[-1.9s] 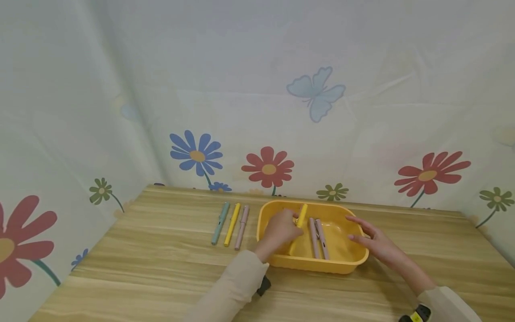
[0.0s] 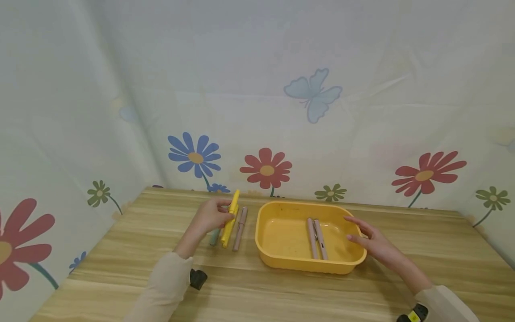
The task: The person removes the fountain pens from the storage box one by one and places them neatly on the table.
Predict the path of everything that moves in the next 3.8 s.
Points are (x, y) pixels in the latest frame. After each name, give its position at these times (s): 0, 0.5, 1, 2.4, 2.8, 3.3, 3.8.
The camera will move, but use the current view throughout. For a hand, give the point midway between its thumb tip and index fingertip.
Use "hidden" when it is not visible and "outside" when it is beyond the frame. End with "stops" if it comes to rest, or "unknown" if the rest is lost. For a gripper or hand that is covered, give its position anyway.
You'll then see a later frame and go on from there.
yellow fountain pen: (230, 215) (217, 217) (209, 219) (208, 221) stops
left hand: (229, 207) (216, 208) (209, 211) (207, 215) stops

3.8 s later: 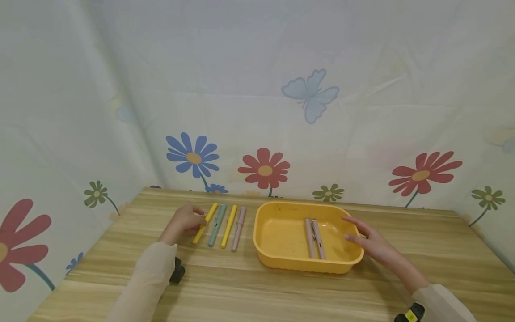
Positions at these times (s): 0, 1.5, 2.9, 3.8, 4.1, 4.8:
mauve fountain pen: (310, 239) (310, 239) (310, 239) (310, 236) (307, 236) (297, 233)
left hand: (202, 217) (247, 207) (306, 229) (303, 245) (303, 245) (298, 236)

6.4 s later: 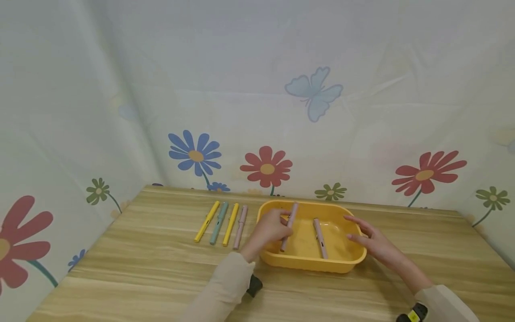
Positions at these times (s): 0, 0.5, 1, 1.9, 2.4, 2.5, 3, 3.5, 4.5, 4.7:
mauve fountain pen: (290, 226) (274, 216) (254, 212) (222, 209) (206, 214) (203, 214) (194, 218) (192, 219) (195, 220) (196, 220)
left hand: (286, 221) (271, 210) (251, 207) (219, 204) (203, 209) (201, 210) (192, 213) (189, 215) (193, 216) (194, 217)

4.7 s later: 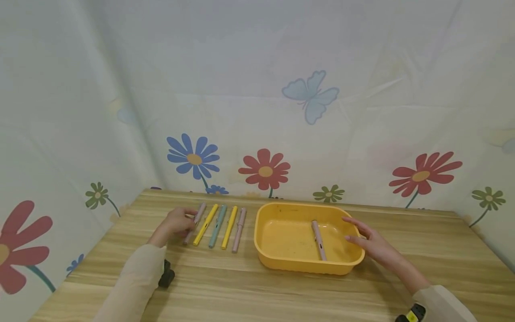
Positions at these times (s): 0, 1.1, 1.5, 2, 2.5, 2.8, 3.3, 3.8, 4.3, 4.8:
left hand: (193, 220) (190, 215) (202, 207) (224, 206) (246, 209) (261, 211) (284, 216) (305, 221) (314, 227) (315, 241)

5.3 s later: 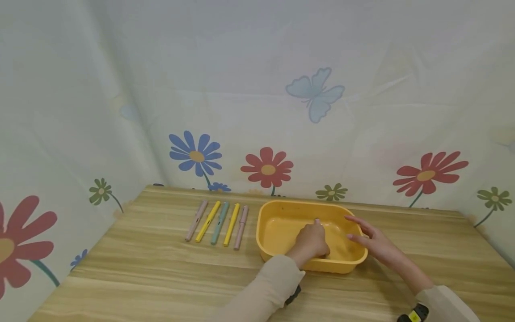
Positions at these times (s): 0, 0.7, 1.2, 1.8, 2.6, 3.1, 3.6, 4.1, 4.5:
lilac fountain pen: (319, 236) (321, 235) (320, 231) (309, 223) (285, 215) (269, 213) (251, 213) (235, 211) (222, 212)
left hand: (317, 240) (316, 235) (313, 234) (304, 219) (281, 211) (265, 209) (248, 209) (232, 207) (219, 208)

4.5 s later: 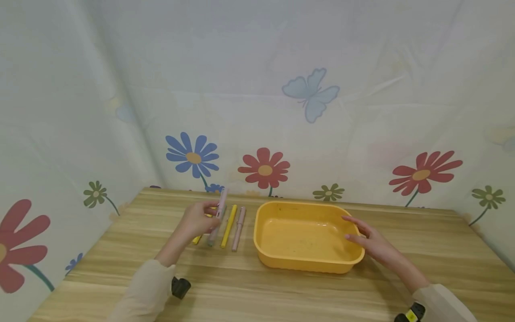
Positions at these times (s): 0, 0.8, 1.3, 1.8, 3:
lilac fountain pen: (219, 213) (196, 215) (187, 216) (180, 219) (182, 221)
left hand: (216, 210) (194, 213) (185, 214) (179, 216) (180, 219)

